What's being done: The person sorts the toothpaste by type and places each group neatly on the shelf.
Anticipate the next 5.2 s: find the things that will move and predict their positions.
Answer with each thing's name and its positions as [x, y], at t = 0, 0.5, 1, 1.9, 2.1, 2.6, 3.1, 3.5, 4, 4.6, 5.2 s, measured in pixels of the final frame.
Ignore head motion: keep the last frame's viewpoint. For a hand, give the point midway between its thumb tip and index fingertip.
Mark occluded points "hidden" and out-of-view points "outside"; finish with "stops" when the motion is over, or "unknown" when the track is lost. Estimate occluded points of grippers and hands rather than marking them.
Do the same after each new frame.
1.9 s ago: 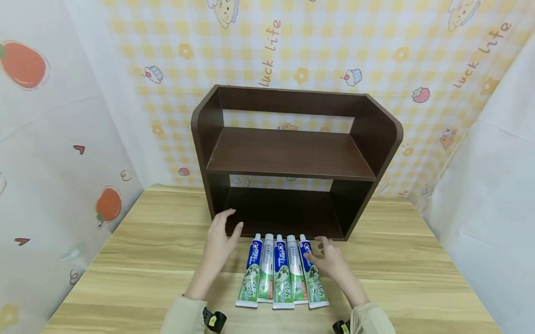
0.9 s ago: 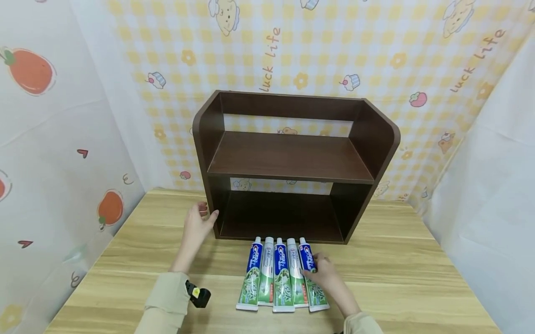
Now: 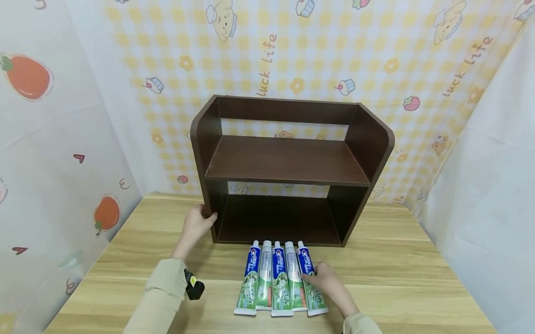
blue and green toothpaste tube: [309, 279] [313, 280] [323, 261] [339, 209] [340, 197] [341, 167] [338, 157] stops
right hand: [304, 281] [310, 280] [319, 259] [334, 205] [336, 194] [337, 168] [336, 152] [335, 152] [337, 152] [331, 154] [323, 190]

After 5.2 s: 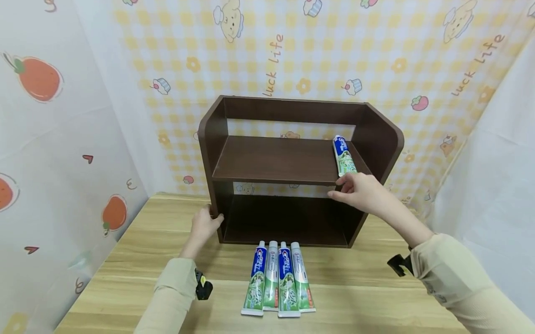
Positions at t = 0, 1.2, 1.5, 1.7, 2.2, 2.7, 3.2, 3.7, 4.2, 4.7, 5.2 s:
silver and green toothpaste tube: [301, 277] [301, 277] [300, 276] [301, 276] [300, 276] [306, 277] [318, 252] [322, 233] [325, 221] stops
right hand: [332, 191] [302, 268] [298, 276] [297, 277] [295, 280] [303, 278] [315, 254] [321, 233] [321, 223] stops

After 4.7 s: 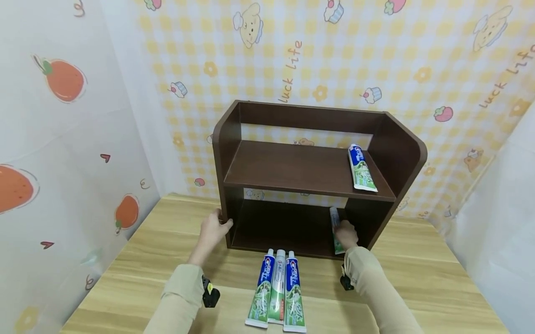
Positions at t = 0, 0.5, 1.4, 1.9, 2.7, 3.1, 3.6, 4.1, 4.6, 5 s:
blue and green toothpaste tube: [293, 292] [293, 292] [293, 292] [293, 292] [293, 292] [294, 293] [293, 293] [294, 296] [304, 289] [309, 277]
right hand: [334, 232] [336, 235] [327, 239] [311, 258] [293, 287] [288, 294] [286, 302] [291, 303] [300, 293] [306, 280]

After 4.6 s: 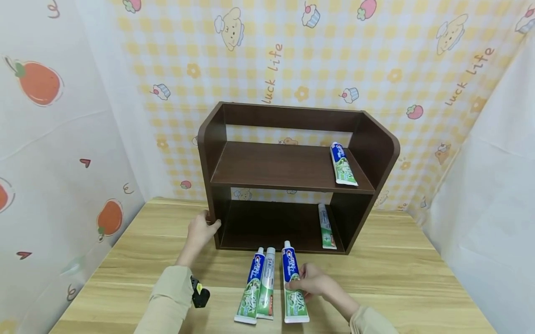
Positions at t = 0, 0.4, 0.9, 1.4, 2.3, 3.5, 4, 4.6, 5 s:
blue and green toothpaste tube: [293, 283] [298, 271] [302, 260] [306, 245] [311, 204] [295, 162] stops
right hand: [290, 287] [294, 274] [299, 263] [302, 247] [310, 207] [295, 160] [294, 159] [297, 158] [298, 161]

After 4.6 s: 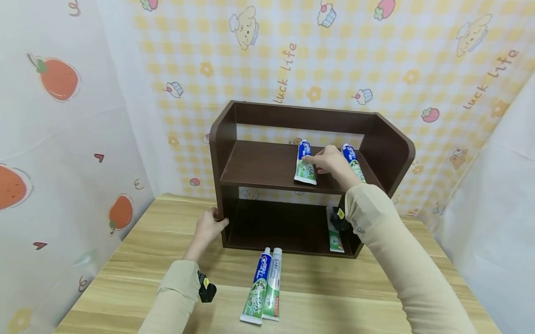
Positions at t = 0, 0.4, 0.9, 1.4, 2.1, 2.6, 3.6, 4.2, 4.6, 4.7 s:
right hand: [308, 158] [309, 162] [310, 174] [303, 203] [287, 241] [281, 265] [271, 281] [268, 285] [273, 285] [275, 284]

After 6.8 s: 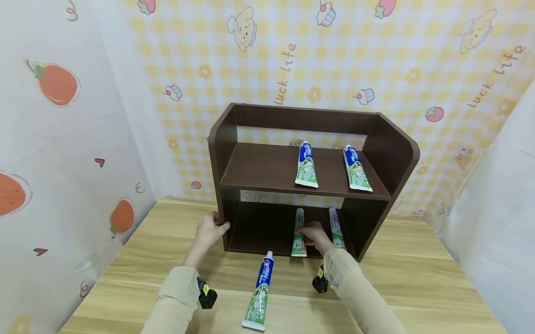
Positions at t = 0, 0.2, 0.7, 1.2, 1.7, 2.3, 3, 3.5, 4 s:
right hand: [296, 230] [295, 228] [295, 227] [295, 230] [298, 229] [290, 238] [270, 268] [259, 287] [257, 286]

